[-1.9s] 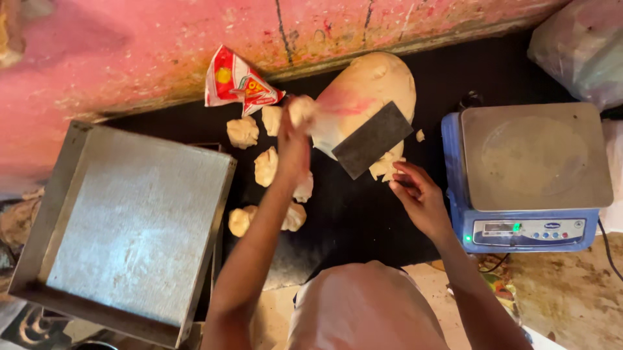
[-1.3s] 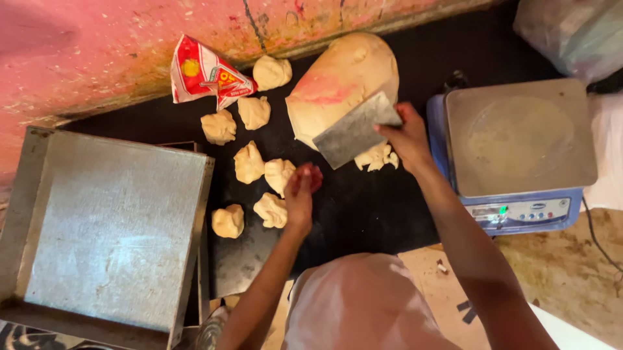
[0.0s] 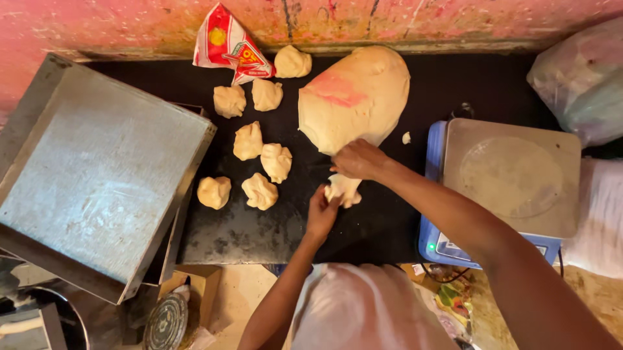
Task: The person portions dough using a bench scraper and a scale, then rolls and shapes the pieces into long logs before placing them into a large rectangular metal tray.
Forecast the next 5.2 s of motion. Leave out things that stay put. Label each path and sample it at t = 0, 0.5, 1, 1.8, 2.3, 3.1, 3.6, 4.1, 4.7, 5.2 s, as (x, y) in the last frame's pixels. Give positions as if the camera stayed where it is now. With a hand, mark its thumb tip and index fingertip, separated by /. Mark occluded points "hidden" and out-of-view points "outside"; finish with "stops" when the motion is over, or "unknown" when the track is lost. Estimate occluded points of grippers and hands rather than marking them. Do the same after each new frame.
dark rectangular bench scraper: hidden (348, 197) (374, 132) stops
pale lumpy dough piece: (343, 190) (324, 208) (319, 196) (415, 185) (490, 199) stops
small dough scrap: hidden hidden hidden hidden (572, 311) (418, 257) (349, 214) (349, 209) (367, 214) (370, 228)
left hand: (340, 199)/(338, 193) (327, 229)/(315, 221) (324, 218)/(320, 187) (454, 204)/(450, 188) (528, 162)/(541, 159) (397, 253)/(406, 235) (348, 214)/(347, 210) (351, 210)/(351, 203) (370, 214)/(370, 207) (372, 229)/(375, 221)
right hand: (335, 172)/(347, 168) (336, 196)/(352, 169) (348, 211)/(346, 197) (448, 221)/(449, 219) (583, 322)/(590, 308) (414, 267)/(446, 244) (402, 285)/(407, 269) (490, 231)/(500, 228) (486, 227)/(492, 213) (404, 284)/(415, 272)

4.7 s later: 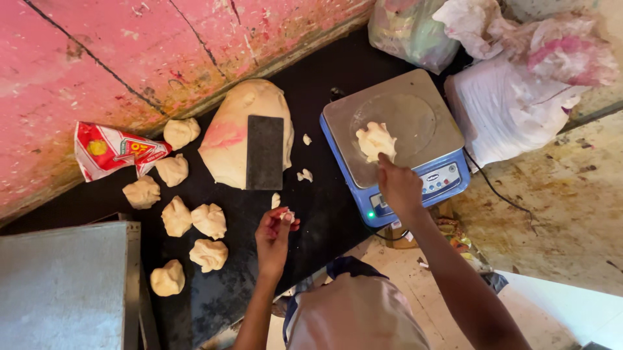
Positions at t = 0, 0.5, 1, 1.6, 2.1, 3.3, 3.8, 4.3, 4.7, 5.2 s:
small dough scrap: (287, 218) (296, 227) (312, 237) (275, 208) hidden hidden hidden (301, 236) (284, 227) (308, 225)
left hand: (288, 217)/(287, 211) (297, 227)/(297, 219) (322, 241)/(324, 230) (277, 206)/(275, 200) (276, 194)/(264, 185) (263, 232)/(256, 214) (279, 233)/(277, 218) (303, 236)/(304, 221) (283, 218)/(294, 217) (304, 222)/(307, 211)
right hand: (381, 170)/(380, 156) (338, 253)/(338, 239) (318, 241)/(311, 223) (337, 248)/(334, 227) (431, 138)/(428, 140) (385, 165)/(394, 156) (382, 164)/(384, 166) (306, 241)/(306, 206) (302, 252)/(295, 225) (309, 236)/(313, 213)

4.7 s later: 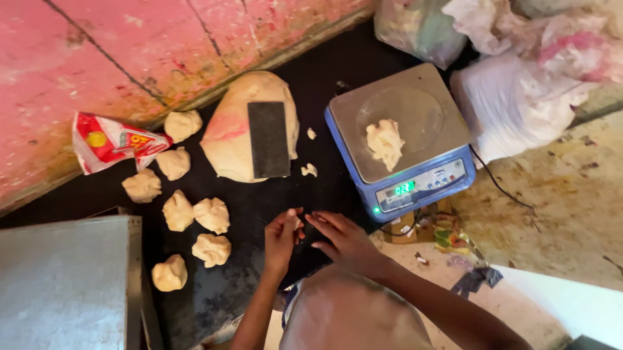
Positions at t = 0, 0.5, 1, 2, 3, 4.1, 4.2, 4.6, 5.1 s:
pale lumpy dough piece: (385, 143) (385, 143) (381, 122) (425, 128) (399, 146) (399, 146) (399, 146) (399, 146) (400, 122)
small dough scrap: (294, 220) (319, 218) (299, 208) (291, 217) (297, 215) (298, 220) (294, 215) (275, 182) (253, 144)
left hand: (293, 211)/(304, 209) (315, 215)/(317, 204) (298, 207)/(299, 197) (291, 214)/(293, 205) (296, 210)/(299, 203) (302, 221)/(308, 210) (293, 217)/(298, 209) (252, 136)/(242, 127) (255, 234)/(247, 222)
right hand: (315, 244)/(309, 217) (323, 228)/(327, 205) (388, 121)/(390, 104) (485, 113)/(432, 100) (480, 140)/(477, 131) (319, 239)/(305, 211) (319, 232)/(319, 195) (343, 238)/(336, 220) (385, 107)/(388, 112)

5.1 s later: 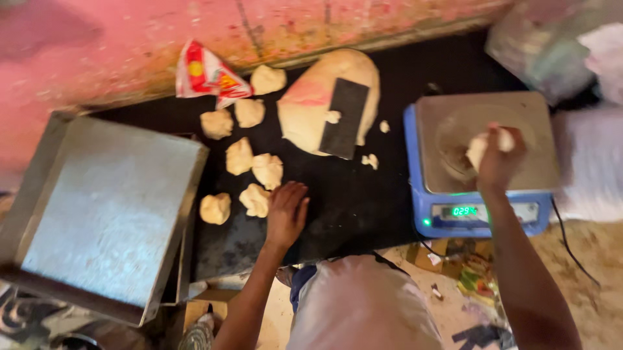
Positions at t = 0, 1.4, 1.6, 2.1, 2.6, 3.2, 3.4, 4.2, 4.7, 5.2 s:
pale lumpy dough piece: (489, 148) (301, 193) (301, 193) (301, 193) (301, 193) (301, 193) (301, 193) (301, 193) (290, 198) (260, 171)
creased dough ball: (268, 170) (268, 170) (268, 170) (440, 143) (261, 214) (262, 217) (267, 218) (208, 183) (204, 184) (200, 181)
smooth dough portion: (255, 200) (255, 200) (255, 200) (255, 200) (255, 200) (255, 200) (255, 200) (255, 200) (255, 200) (242, 195)
small dough scrap: (333, 117) (333, 117) (333, 117) (333, 117) (315, 118) stops
left hand: (306, 201)/(304, 187) (264, 218)/(258, 202) (270, 215)/(267, 199) (294, 215)/(294, 202) (249, 207)/(253, 200) (234, 216)/(254, 202) (256, 221)/(260, 206) (221, 199)/(208, 176) (209, 199)/(202, 175) (223, 195)/(225, 185)
right hand: (483, 126)/(483, 132) (541, 156)/(540, 145) (533, 151)/(534, 139) (420, 138)/(435, 132) (289, 144)/(290, 140) (245, 222)/(249, 209) (258, 219)/(255, 198) (303, 202)/(304, 183) (277, 213)/(273, 184) (260, 197)/(255, 169)

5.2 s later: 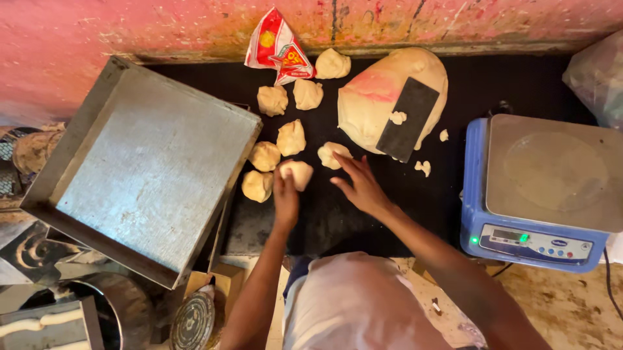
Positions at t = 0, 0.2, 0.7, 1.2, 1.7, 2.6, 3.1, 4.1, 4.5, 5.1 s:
pale lumpy dough piece: (334, 155) (334, 150) (335, 158) (324, 116) (336, 109) stops
smooth dough portion: (295, 174) (317, 186) (387, 201) (353, 191) (352, 192) (354, 184) (390, 172) (330, 207) (342, 201) (345, 197)
left hand: (293, 172)/(293, 161) (279, 173)/(308, 165) (341, 181)/(344, 156) (327, 127)/(314, 110) (298, 195)/(294, 180) (296, 189)/(293, 174) (287, 193)/(289, 182) (350, 174)/(346, 144) (344, 184)/(346, 152) (343, 239)/(337, 179)
right hand: (331, 182)/(333, 153) (320, 191)/(328, 161) (360, 211)/(369, 206) (340, 193)/(354, 182) (331, 206)/(334, 194) (322, 191)/(331, 181) (335, 182)/(350, 169) (353, 152)/(359, 141) (346, 173)/(353, 156) (325, 213)/(345, 178)

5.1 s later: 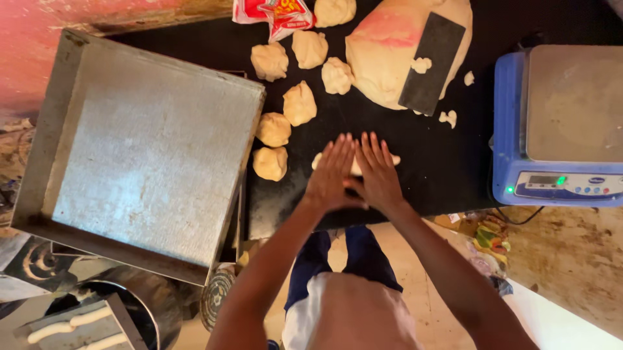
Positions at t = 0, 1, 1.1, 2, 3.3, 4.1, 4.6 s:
smooth dough portion: (355, 163) (358, 154) (355, 154) (368, 161) (373, 141) (373, 153) (367, 149)
left hand: (365, 211)/(351, 147) (340, 151)/(340, 150) (337, 117)/(334, 101) (367, 178)/(357, 152) (329, 152)/(325, 140) (350, 131)/(340, 107) (375, 111)/(361, 86)
right hand: (342, 186)/(359, 146) (348, 95)/(358, 76) (351, 104)/(363, 81) (366, 177)/(363, 152) (410, 141)/(415, 129) (382, 118)/(379, 125) (380, 100)/(378, 85)

